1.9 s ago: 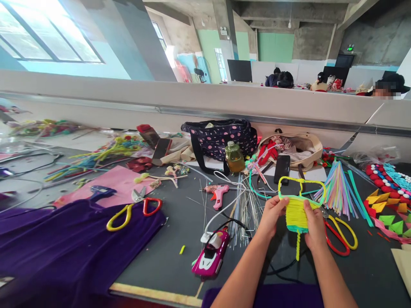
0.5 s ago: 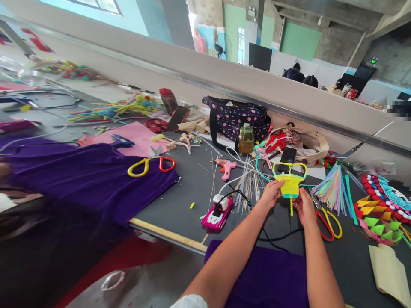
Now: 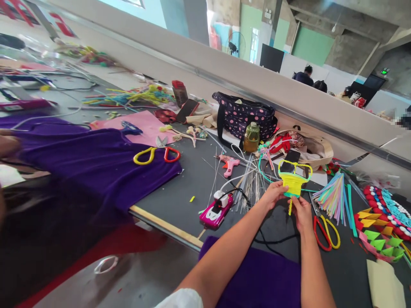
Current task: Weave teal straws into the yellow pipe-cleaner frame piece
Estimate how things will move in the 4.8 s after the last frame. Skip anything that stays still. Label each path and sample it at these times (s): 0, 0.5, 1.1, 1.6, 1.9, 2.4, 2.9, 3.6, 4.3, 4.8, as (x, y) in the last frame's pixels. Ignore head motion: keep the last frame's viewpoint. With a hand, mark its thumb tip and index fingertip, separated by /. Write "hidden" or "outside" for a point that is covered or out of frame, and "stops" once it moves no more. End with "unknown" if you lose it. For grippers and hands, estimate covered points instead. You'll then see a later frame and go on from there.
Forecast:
yellow pipe-cleaner woven frame: (293, 183) (295, 178) (292, 174) (292, 187) (292, 195) (294, 202) (294, 204) (292, 203) (289, 200) (290, 200)
left hand: (291, 187)/(293, 184) (290, 184)/(291, 183) (288, 180)/(288, 179) (292, 183)/(294, 184) (296, 187)/(296, 189) (299, 190)/(298, 193) (296, 192)/(294, 194) (294, 189)/(294, 191) (290, 187)/(292, 189) (289, 186)/(292, 188)
right hand: (293, 197)/(291, 198) (287, 198)/(286, 200) (285, 201)/(284, 200) (293, 199)/(291, 202) (303, 194)/(300, 196) (303, 195)/(302, 198) (304, 195)/(302, 199) (306, 194)/(301, 195) (334, 203)/(333, 204) (334, 201)/(332, 203)

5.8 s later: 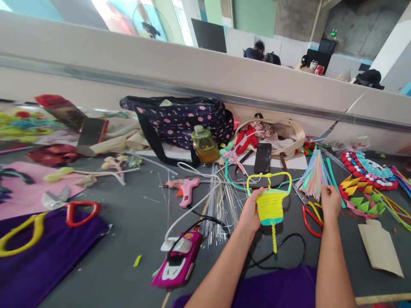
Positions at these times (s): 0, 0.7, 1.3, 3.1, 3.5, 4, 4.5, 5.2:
teal pipe cleaner: (335, 181) (335, 181) (335, 181) (334, 187) (334, 185) (306, 187) (305, 185) (319, 174)
right hand: (324, 186)/(323, 189) (328, 193)/(326, 192) (329, 191)/(328, 191) (339, 197)/(341, 200) (338, 196)/(340, 198) (316, 196)/(315, 199) (315, 193)/(317, 191) (308, 190)/(310, 189)

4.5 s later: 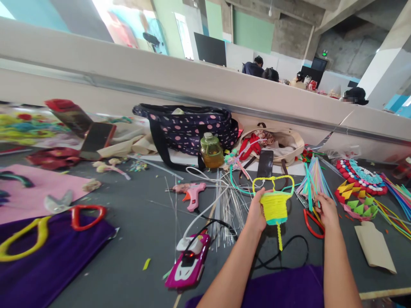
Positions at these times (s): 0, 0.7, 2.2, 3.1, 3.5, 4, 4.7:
teal pipe cleaner: (309, 186) (322, 174) (291, 184) (290, 179) (284, 176) (284, 172) (276, 166)
left hand: (266, 189)/(273, 192) (268, 190)/(275, 192) (277, 193)/(277, 194) (273, 192)/(273, 192) stops
right hand: (316, 195)/(316, 195) (309, 192)/(311, 192) (302, 195)/(298, 192) (307, 192)/(306, 190) (315, 192)/(313, 192) (320, 191)/(322, 192) (292, 194)/(290, 191)

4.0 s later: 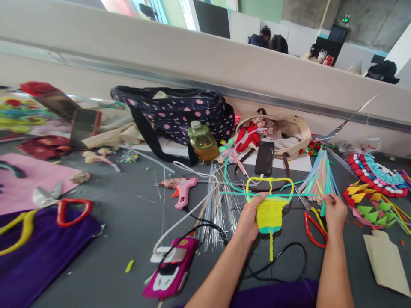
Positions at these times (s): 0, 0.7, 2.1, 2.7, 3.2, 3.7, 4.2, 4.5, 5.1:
teal pipe cleaner: (272, 194) (265, 197) (324, 176) (344, 238) stops
light mint-green pipe cleaner: hidden hidden hidden hidden hidden (329, 211) (329, 187) stops
right hand: (327, 195)/(328, 194) (292, 200)/(289, 195) (322, 185)/(319, 186) (321, 184)/(318, 187) (320, 190)/(319, 193) (329, 229)/(329, 234) (319, 197)/(319, 204) (314, 196)/(316, 203) (307, 199)/(308, 206)

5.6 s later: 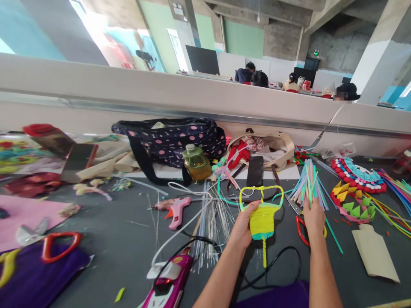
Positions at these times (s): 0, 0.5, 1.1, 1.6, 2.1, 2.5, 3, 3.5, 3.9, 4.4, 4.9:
light mint-green pipe cleaner: (310, 188) (310, 180) (310, 181) (310, 182) (310, 184) (339, 175) (314, 172) (306, 186) (310, 194) (306, 204) (296, 200)
left hand: (260, 205)/(261, 203) (260, 205)/(261, 203) (259, 204)/(261, 202) (260, 204)/(261, 202) (260, 204)/(261, 202) (260, 205)/(262, 203) (263, 208)/(265, 205) (268, 211)/(267, 207) (269, 209)/(266, 209) (268, 208)/(266, 208) (263, 205)/(261, 208)
right hand: (308, 200)/(310, 200) (307, 199)/(306, 199) (306, 201)/(305, 203) (307, 202)/(308, 195) (307, 199)/(307, 200) (305, 197)/(308, 202) (292, 199)/(296, 200) (282, 203)/(282, 205) (275, 206)/(275, 206) (284, 201)/(285, 201) (296, 196)/(295, 200)

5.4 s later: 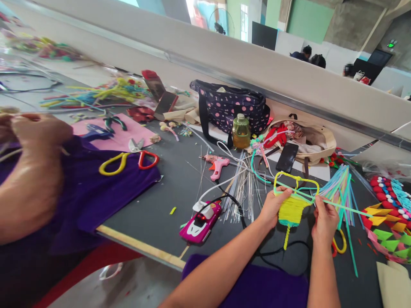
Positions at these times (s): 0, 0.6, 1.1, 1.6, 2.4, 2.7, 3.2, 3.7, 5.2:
light mint-green pipe cleaner: (324, 201) (317, 199) (314, 199) (317, 200) (327, 202) (318, 201) (313, 198) (307, 198) (301, 197)

